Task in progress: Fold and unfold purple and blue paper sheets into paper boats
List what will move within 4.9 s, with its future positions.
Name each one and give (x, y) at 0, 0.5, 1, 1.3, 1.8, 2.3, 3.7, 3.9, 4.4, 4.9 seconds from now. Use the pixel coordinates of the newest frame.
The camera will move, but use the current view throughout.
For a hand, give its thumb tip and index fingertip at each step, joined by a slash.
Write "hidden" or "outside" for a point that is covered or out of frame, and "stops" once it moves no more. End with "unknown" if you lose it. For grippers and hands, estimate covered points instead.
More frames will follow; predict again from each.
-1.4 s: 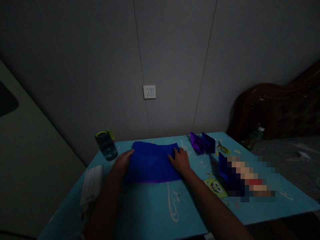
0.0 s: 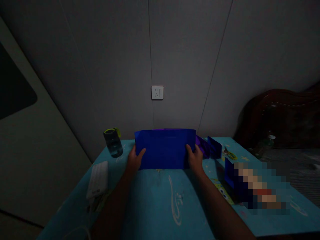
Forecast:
stack of blue and purple paper sheets: (166, 149) (164, 161) stops
purple paper boat sheet: (202, 147) (202, 147) (202, 147) (202, 147) (202, 147) (203, 145) (162, 154) (166, 152) (168, 157) (170, 150)
left hand: (144, 148)/(142, 142) (146, 156)/(143, 154) (152, 157)/(156, 153) (159, 160)/(158, 152) (161, 162)/(165, 156) (161, 159)/(166, 155) unknown
right hand: (187, 145)/(187, 146) (184, 153)/(186, 156) (182, 154)/(185, 155) (181, 154)/(180, 147) (180, 153)/(182, 146) (207, 153)/(205, 154) (171, 158)/(169, 150) (176, 154)/(176, 146) (177, 158)/(173, 156) (196, 142)/(193, 147)

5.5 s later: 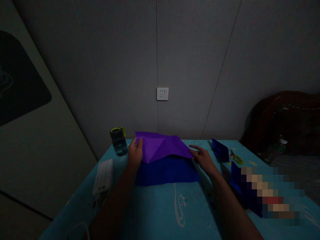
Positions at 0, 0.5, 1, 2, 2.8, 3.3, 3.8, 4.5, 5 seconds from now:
purple paper boat sheet: (163, 147) (165, 167) (165, 168) (164, 166) (165, 166) (164, 166) (164, 164) (170, 161) (170, 161)
left hand: (142, 139)/(144, 139) (146, 158)/(143, 153) (159, 162)/(162, 157) (150, 157)/(145, 151) (146, 158)/(148, 155) (148, 159)/(154, 155) (148, 156)/(152, 153) (155, 157)/(156, 154) (159, 160)/(157, 153)
right hand: (190, 150)/(188, 147) (197, 174)/(192, 168) (200, 179)/(194, 172) (185, 152)/(184, 150) (186, 152)/(185, 150) (186, 152)/(185, 149) (185, 150)/(184, 144) (159, 169)/(161, 157) (174, 155)/(178, 149)

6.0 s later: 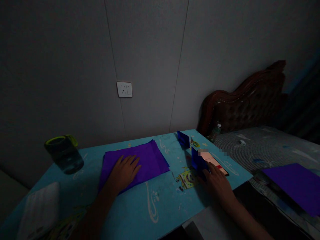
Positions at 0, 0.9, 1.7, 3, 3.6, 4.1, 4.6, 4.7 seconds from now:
blue paper boat sheet: (200, 164) (131, 152) (128, 162) (139, 149) (134, 152) (136, 167) stops
right hand: (202, 176)/(204, 171) (136, 175)/(130, 168) (140, 171)/(131, 161) (160, 142)/(157, 145) (161, 150)/(156, 145) (165, 163)/(160, 153) unknown

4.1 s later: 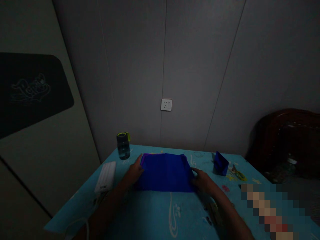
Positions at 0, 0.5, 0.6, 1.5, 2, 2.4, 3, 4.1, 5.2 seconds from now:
blue paper boat sheet: (165, 173) (165, 173) (165, 173) (164, 172) (164, 172) (164, 172) (164, 172) (164, 169) (170, 159)
left hand: (143, 169)/(144, 156) (164, 170)/(164, 162) (163, 171)/(163, 163) (163, 171)/(162, 162) (150, 160)/(147, 153) (149, 161)/(150, 153) (162, 171)/(163, 162) (147, 155)/(148, 159) (154, 160)/(150, 156)

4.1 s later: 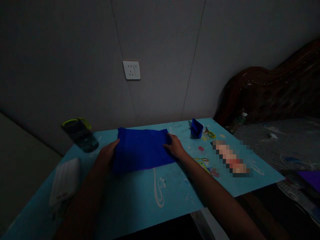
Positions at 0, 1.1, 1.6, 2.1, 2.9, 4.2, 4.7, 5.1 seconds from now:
purple paper boat sheet: hidden (150, 126) (148, 122) (150, 120) hidden hidden hidden hidden
blue paper boat sheet: (143, 149) (147, 138) (149, 140) (148, 140) (148, 150) stops
blue paper boat sheet: (197, 129) (197, 129) (197, 129) (197, 129) (197, 129) (197, 127) (142, 142) (150, 149)
left hand: (119, 140)/(121, 144) (128, 144)/(122, 141) (127, 144)/(122, 142) (126, 143)/(122, 143) (130, 145)/(126, 145) (151, 154)/(153, 145) (138, 144)/(139, 140) (139, 145)/(137, 135)
right hand: (164, 146)/(167, 134) (167, 135)/(167, 134) (173, 132)/(175, 129) (173, 133)/(175, 130) (166, 137)/(172, 136) (196, 131)/(195, 129) (148, 155)/(144, 150) (157, 144)/(156, 140)

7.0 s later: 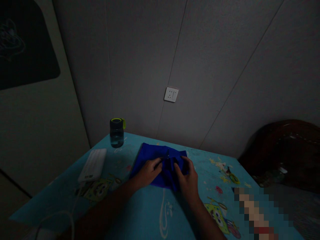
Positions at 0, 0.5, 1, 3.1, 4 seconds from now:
blue paper boat sheet: (171, 169) (166, 168) (169, 169) (163, 183) (163, 169)
left hand: (163, 164)/(168, 161) (160, 158)/(161, 154) unknown
right hand: (177, 164)/(181, 157) (176, 167)/(173, 163) (181, 162)/(179, 162) unknown

